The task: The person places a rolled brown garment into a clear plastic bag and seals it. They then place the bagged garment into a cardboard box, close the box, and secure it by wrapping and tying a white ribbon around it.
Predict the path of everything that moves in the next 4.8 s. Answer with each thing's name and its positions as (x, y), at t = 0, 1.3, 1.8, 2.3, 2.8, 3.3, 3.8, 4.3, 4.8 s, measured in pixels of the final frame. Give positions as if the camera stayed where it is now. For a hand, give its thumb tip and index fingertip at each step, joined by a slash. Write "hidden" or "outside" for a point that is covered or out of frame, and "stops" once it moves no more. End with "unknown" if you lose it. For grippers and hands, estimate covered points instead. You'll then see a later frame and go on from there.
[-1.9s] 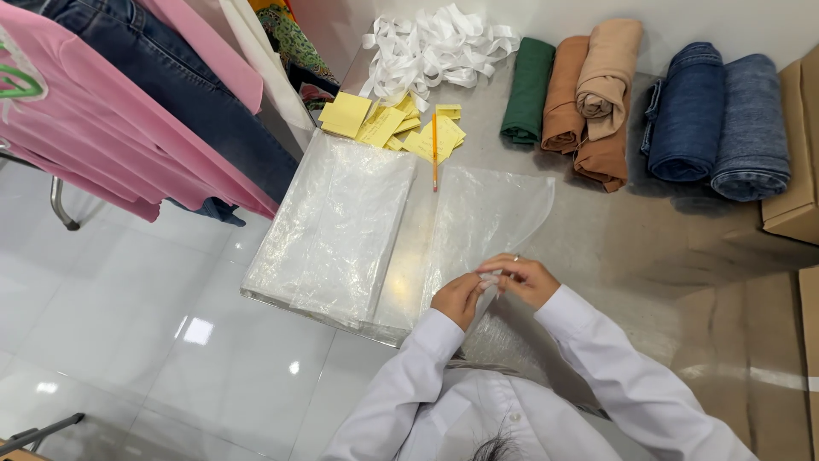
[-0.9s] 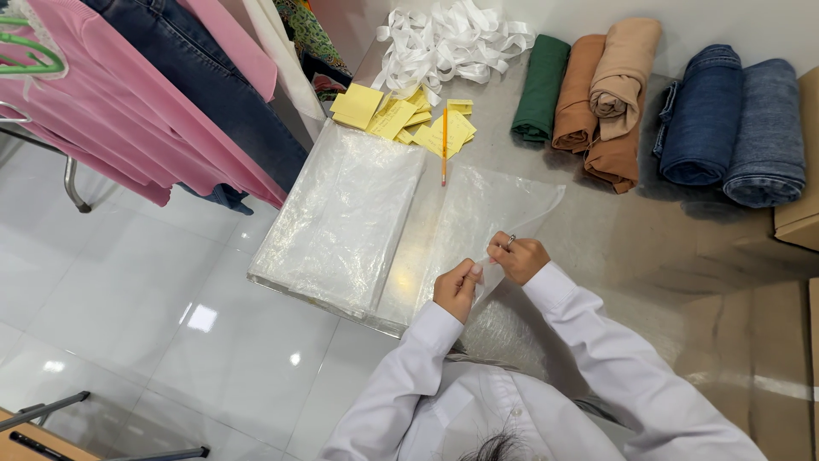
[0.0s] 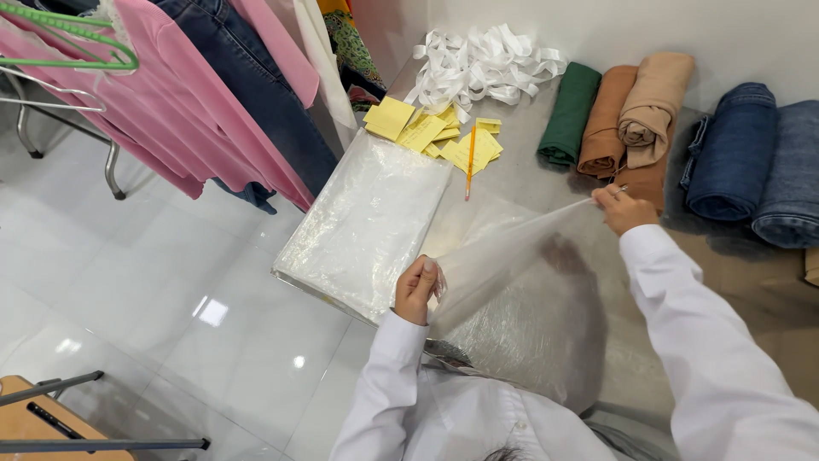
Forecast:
clear plastic zip bag: (505, 262) (502, 277) (503, 278) (508, 282) (523, 280) (521, 264) (518, 273) (520, 277) (517, 262)
rolled light brown garment: (655, 105) (655, 105) (655, 105) (655, 105) (655, 105) (655, 105) (661, 93) (681, 143) (633, 272)
left hand: (430, 258)/(439, 283) (562, 265)/(541, 268) (563, 270)/(535, 265) (552, 259)/(540, 255) (545, 244)/(540, 243) (547, 227)/(541, 230) (562, 252)/(556, 256) (568, 257)/(559, 256) (566, 273)/(556, 271)
right hand: (600, 205)/(600, 196) (545, 257)/(538, 251) (546, 267)/(548, 256) (547, 272)/(553, 254) (575, 259)/(583, 245) (652, 173)/(663, 174) (634, 90)/(679, 106) (691, 161)/(677, 161) (660, 287)/(631, 287)

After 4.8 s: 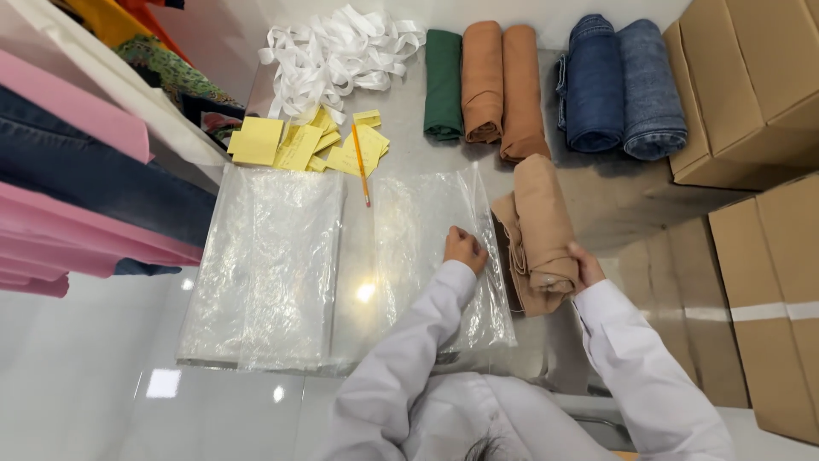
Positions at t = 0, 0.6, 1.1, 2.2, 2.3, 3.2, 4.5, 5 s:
clear plastic zip bag: (438, 256) (428, 261) (436, 272) (439, 251) (432, 253) (478, 283) (495, 269) (503, 270)
rolled light brown garment: (540, 230) (496, 247) (487, 247) (478, 240) (483, 237) (549, 289) (538, 293) (491, 281)
left hand: (484, 251)/(475, 253) (475, 252)/(470, 251) (439, 231)/(442, 243) (509, 255)/(500, 257) (518, 252)/(511, 250) (590, 325)/(593, 316) (558, 348)/(551, 346) (579, 349)/(573, 348)
right hand: (564, 241)/(543, 244) (513, 231)/(494, 234) (505, 238)/(492, 239) (483, 225)/(478, 232) (486, 229)/(479, 236) (549, 301)/(537, 304) (559, 296)/(552, 268) (489, 285)/(497, 278)

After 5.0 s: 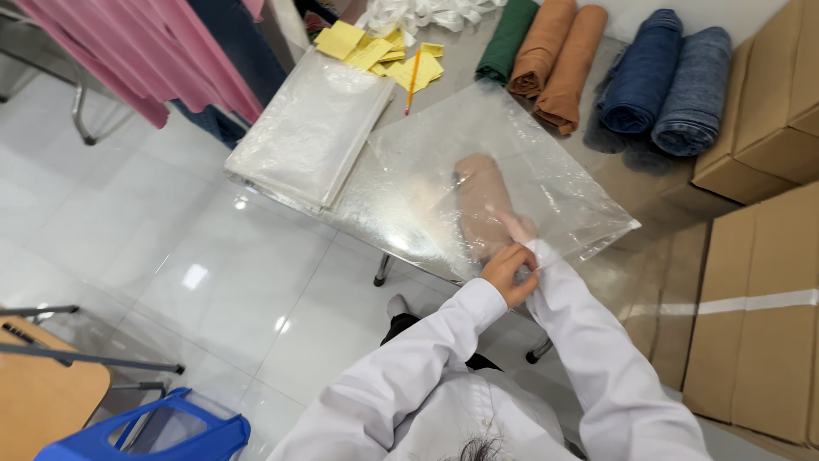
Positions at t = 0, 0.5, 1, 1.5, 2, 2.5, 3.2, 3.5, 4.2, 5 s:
clear plastic zip bag: (496, 186) (502, 180) (512, 193) (519, 177) (499, 195) (463, 218) (440, 218) (436, 216) (439, 212) (447, 202)
rolled light brown garment: (486, 207) (469, 184) (465, 153) (462, 115) (445, 121) (437, 132) stops
left hand: (538, 275)/(532, 271) (450, 216)/(418, 212) (462, 234)/(453, 227) (463, 226)/(455, 224) (467, 249)/(458, 254) (406, 245)/(397, 255) (536, 301)/(531, 322) (544, 306)/(540, 324) (531, 291)/(530, 309) (336, 280)/(334, 297)
right hand: (483, 207)/(495, 216) (468, 189)/(483, 203) (457, 156)/(488, 163) (450, 125)/(485, 131) (604, 262)/(606, 260) (563, 274)/(571, 271) (539, 290)/(535, 297) (533, 295)/(528, 302) (534, 286)/(531, 299) (587, 261)/(599, 286)

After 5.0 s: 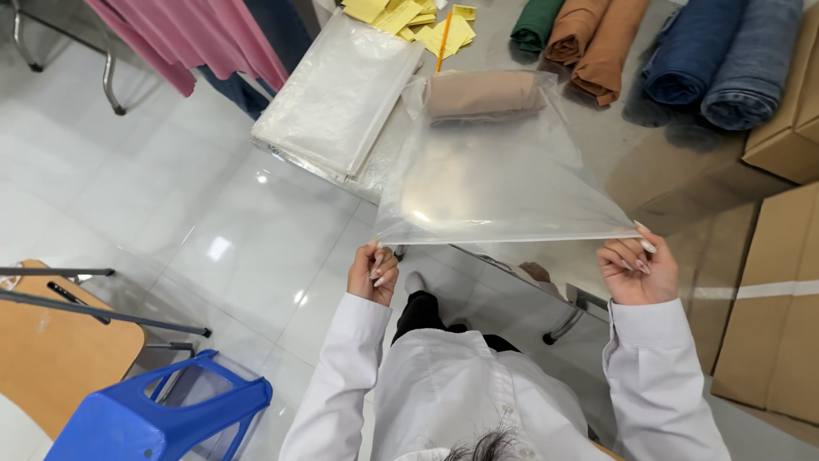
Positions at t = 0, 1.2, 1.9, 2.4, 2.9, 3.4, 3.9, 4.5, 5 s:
clear plastic zip bag: (493, 166) (484, 201) (488, 124) (503, 111) (490, 170) (492, 165) (488, 176) (484, 147) (485, 154)
rolled light brown garment: (484, 96) (481, 121) (502, 144) (511, 109) (500, 154) (501, 147) (495, 153) (494, 129) (494, 134)
left hand: (376, 243)/(374, 259) (399, 163)/(404, 183) (411, 47)/(410, 52) (414, 97)/(416, 97) (422, 153)/(407, 163) (440, 139)/(430, 142) (430, 180)/(415, 175) (485, 151)/(461, 117) (483, 162)/(451, 127)
right hand: (639, 230)/(650, 257) (567, 174)/(556, 187) (633, 84)/(628, 93) (631, 144)/(638, 146) (577, 200)/(573, 209) (562, 167)/(575, 162) (548, 188)/(557, 199) (484, 150)/(520, 114) (480, 165)/(505, 135)

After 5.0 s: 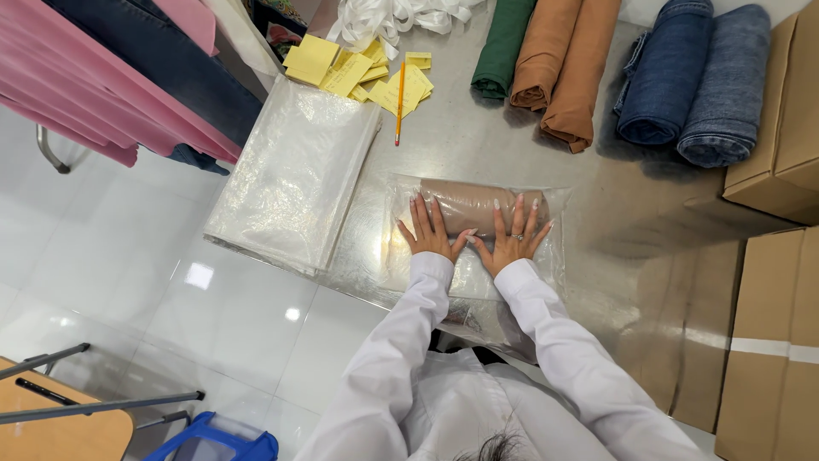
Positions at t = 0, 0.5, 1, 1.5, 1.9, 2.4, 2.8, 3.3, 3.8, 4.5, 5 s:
clear plastic zip bag: (476, 237) (473, 238) (470, 242) (476, 248) (473, 240) (476, 244) (394, 203) (318, 193) (349, 155) stops
rolled light brown garment: (482, 210) (481, 211) (477, 211) (475, 215) (480, 212) (483, 214) (402, 169) (314, 168) (306, 183) stops
left hand: (473, 231)/(434, 198) (473, 236)/(433, 200) (435, 241)/(395, 210) (431, 201)/(402, 169) (440, 205)/(423, 173) (418, 207)/(411, 205) (315, 182)/(313, 179) (246, 202)/(236, 200) (334, 125)/(343, 123) outside outside
right hand: (470, 235)/(493, 203) (465, 241)/(490, 206) (488, 249)/(530, 210) (535, 221)/(562, 194) (516, 224)/(553, 193) (549, 218)/(558, 223) (487, 162)/(486, 162) (396, 143)/(395, 132) (567, 124)/(565, 118) outside outside

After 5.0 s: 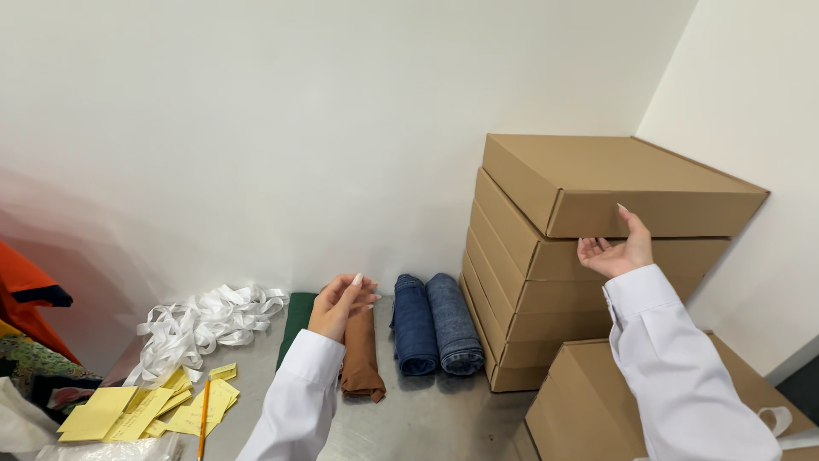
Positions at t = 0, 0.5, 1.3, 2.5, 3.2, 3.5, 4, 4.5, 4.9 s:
flat cardboard box with hinged lid: (614, 183) (632, 176) (586, 157) outside outside outside outside (392, 411) (389, 406)
left hand: (360, 278)/(368, 282) (363, 291)/(372, 294) (315, 313)/(318, 310) outside outside outside (261, 452)/(259, 449) (298, 338)/(284, 331) (311, 347)/(301, 344)
right hand: (622, 205)/(599, 236) (632, 161)/(621, 197) (547, 222)/(596, 249) outside outside outside (537, 380)/(539, 373) (524, 296)/(521, 299) (517, 312)/(514, 314)

